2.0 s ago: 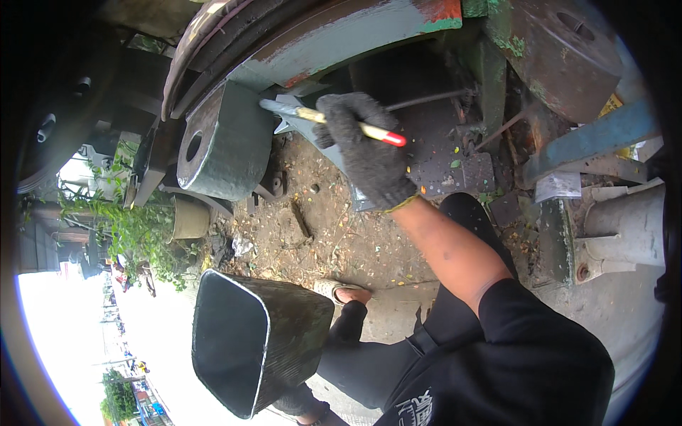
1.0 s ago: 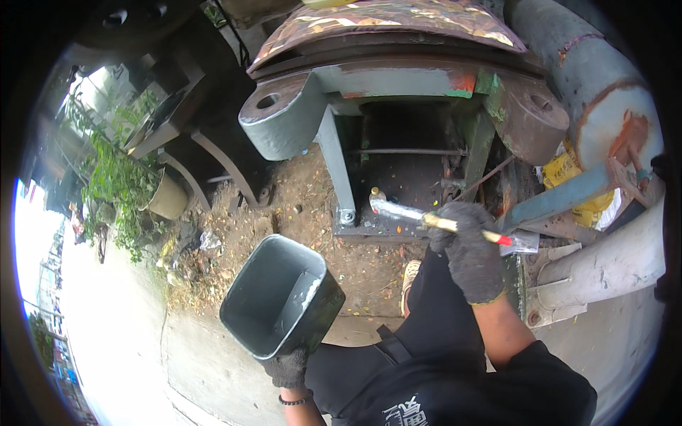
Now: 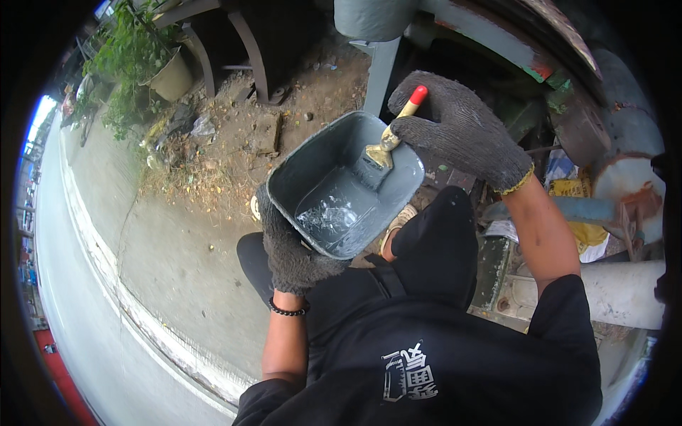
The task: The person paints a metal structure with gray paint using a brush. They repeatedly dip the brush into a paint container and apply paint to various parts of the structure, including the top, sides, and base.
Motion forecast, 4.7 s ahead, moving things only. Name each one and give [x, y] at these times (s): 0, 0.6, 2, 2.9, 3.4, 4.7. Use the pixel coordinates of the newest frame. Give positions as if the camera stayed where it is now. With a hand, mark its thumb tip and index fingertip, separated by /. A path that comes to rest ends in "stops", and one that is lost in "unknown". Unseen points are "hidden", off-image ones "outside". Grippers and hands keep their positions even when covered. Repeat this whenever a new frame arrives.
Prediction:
paintbrush with red-tipped handle: [389, 141] [430, 188] [464, 179] [467, 174] [457, 179] [461, 182]
gray rectangular paint container: [343, 186] [379, 194] [430, 188] [437, 183] [426, 189] [431, 194]
left hand: [346, 245]/[276, 189] [359, 247]/[327, 180] outside outside outside outside
right hand: [400, 136]/[402, 105] [425, 230]/[414, 168] [446, 198]/[454, 176] [448, 191]/[456, 161] [441, 196]/[457, 163] [447, 215]/[463, 171]

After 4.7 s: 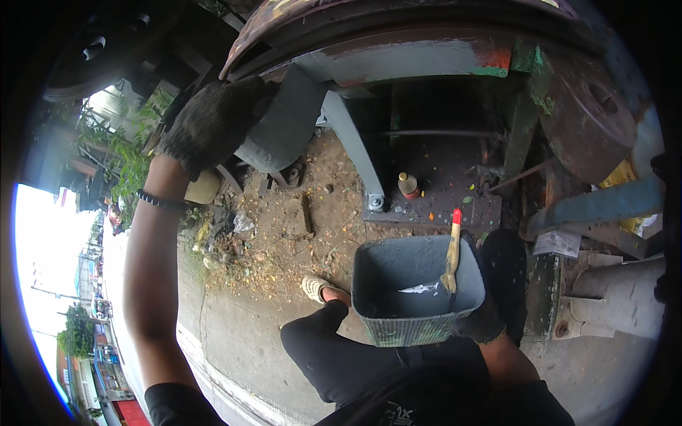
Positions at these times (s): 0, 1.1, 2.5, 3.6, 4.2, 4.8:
paintbrush with red-tipped handle: [452, 261] [445, 263] [438, 269] [426, 263] [351, 264] [235, 210]
gray rectangular paint container: [416, 289] [408, 291] [402, 295] [391, 294] [325, 295] [238, 248]
left hand: [265, 100]/[274, 87] [237, 131]/[266, 98] [230, 140]/[255, 110] [241, 283]/[247, 285] [331, 346]/[305, 290] [265, 287]/[233, 274]
right hand: [436, 308]/[455, 242] [425, 303]/[445, 244] [421, 300]/[441, 244] [414, 296]/[415, 256] [325, 349]/[333, 238] [209, 97]/[224, 86]

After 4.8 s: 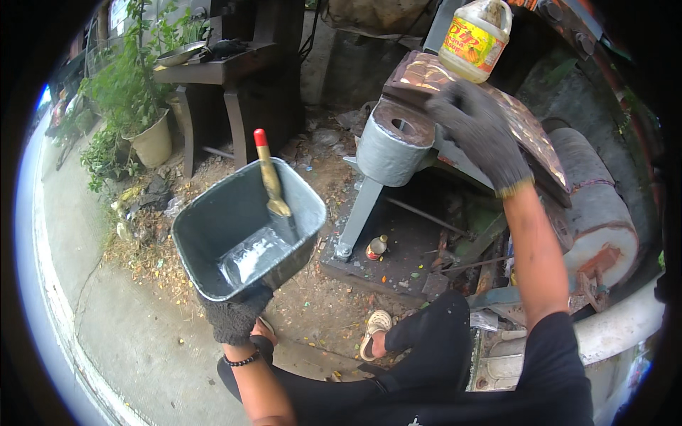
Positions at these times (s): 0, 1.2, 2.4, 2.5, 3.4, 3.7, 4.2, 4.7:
paintbrush with red-tipped handle: [273, 189] [250, 207] [245, 208] [246, 208] [246, 208] [250, 208] [257, 206] [260, 205]
gray rectangular paint container: [248, 231] [234, 246] [231, 244] [232, 244] [232, 245] [235, 243] [240, 239] [242, 237]
left hand: [263, 288]/[224, 258] [249, 291]/[204, 267] [250, 287]/[184, 245] [252, 289]/[185, 246] [254, 289]/[181, 249] [244, 275]/[189, 248] [253, 274]/[193, 240] [263, 280]/[189, 241]
right hand: [441, 109]/[437, 108] [399, 102]/[387, 95] [392, 117]/[384, 106] [393, 119]/[383, 108] [409, 134]/[392, 121] [422, 135]/[399, 124] [445, 151]/[409, 129] [419, 125]/[398, 92]

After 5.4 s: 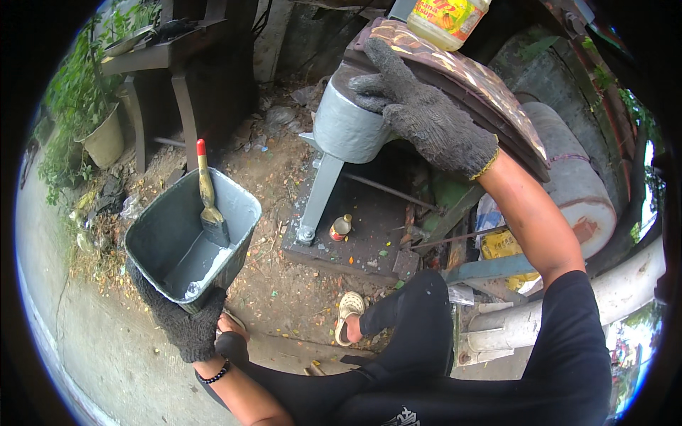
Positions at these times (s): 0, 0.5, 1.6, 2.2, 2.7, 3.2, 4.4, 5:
paintbrush with red-tipped handle: [209, 196] [208, 197] [376, 267] [456, 278] [428, 287] [451, 282] [461, 268] [432, 187]
gray rectangular paint container: [193, 237] [193, 238] [343, 303] [390, 300] [388, 300] [382, 301] [338, 290] [271, 291]
left hand: [224, 285]/[138, 249] [226, 284]/[139, 246] [332, 359]/[293, 313] [384, 346]/[342, 282] [376, 341]/[345, 281] [373, 343]/[336, 285] [341, 338]/[279, 272] [297, 339]/[242, 308]
right hand: [374, 126]/[365, 60] [414, 117]/[421, 52] [458, 274]/[441, 245] [464, 281]/[462, 265] [440, 280]/[432, 271] [457, 275]/[446, 261] [482, 273]/[473, 259] [438, 197]/[437, 183]

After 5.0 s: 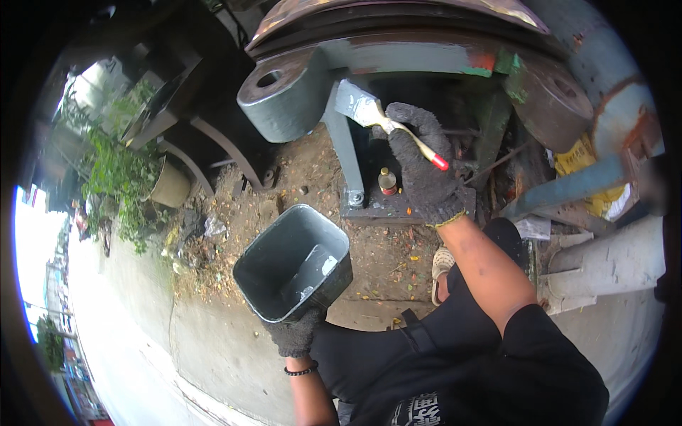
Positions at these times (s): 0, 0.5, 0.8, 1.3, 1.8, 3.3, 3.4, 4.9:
paintbrush with red-tipped handle: [388, 124] [418, 172] [404, 198] [388, 176] [370, 218] [419, 148] [420, 140] [350, 139]
gray rectangular paint container: [293, 264] [327, 239] [319, 250] [305, 251] [318, 251] [240, 233] [239, 231] [229, 262]
left hand: [321, 303]/[273, 282] [338, 274]/[293, 241] [332, 276]/[297, 243] [316, 275]/[284, 245] [327, 287]/[283, 247] [263, 246]/[211, 249] [261, 248]/[207, 251] [251, 289]/[202, 290]
right hand: [398, 132]/[396, 116] [438, 166]/[427, 155] [408, 188]/[409, 173] [407, 184]/[387, 177] [388, 230]/[397, 229] [439, 157]/[438, 137] [436, 152]/[433, 132] [354, 164]/[349, 147]

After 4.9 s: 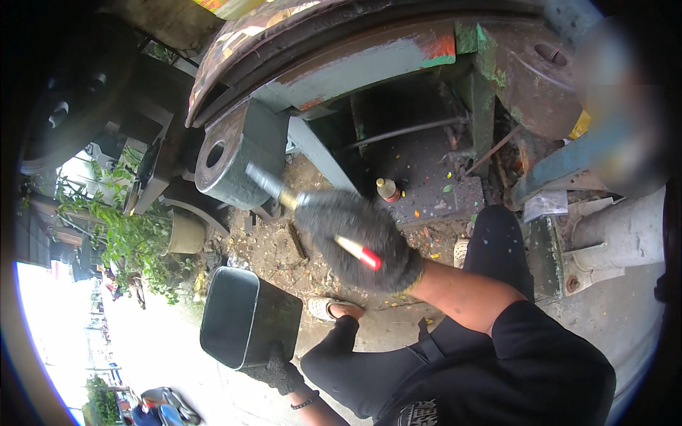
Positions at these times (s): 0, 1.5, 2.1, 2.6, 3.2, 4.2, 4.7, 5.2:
paintbrush with red-tipped handle: [304, 209] [305, 129] [314, 146] [303, 166] [353, 143] [298, 228] [141, 208] [201, 197]
gray rectangular paint container: [247, 319] [259, 310] [266, 309] [262, 316] [252, 333] [249, 275] [254, 265] [255, 260]
left hand: [271, 341]/[230, 348] [274, 337]/[241, 341] [287, 334]/[247, 337] [290, 340]/[245, 344] [277, 353]/[238, 359] [274, 279]/[239, 295] [278, 276]/[246, 285] [280, 271]/[245, 283]
right hand: [318, 231]/[303, 222] [313, 150]/[301, 137] [324, 165]/[313, 151] [310, 179]/[299, 169] [355, 154]/[346, 142] [319, 253]/[306, 235] [148, 216]/[142, 200] [211, 208]/[205, 193]

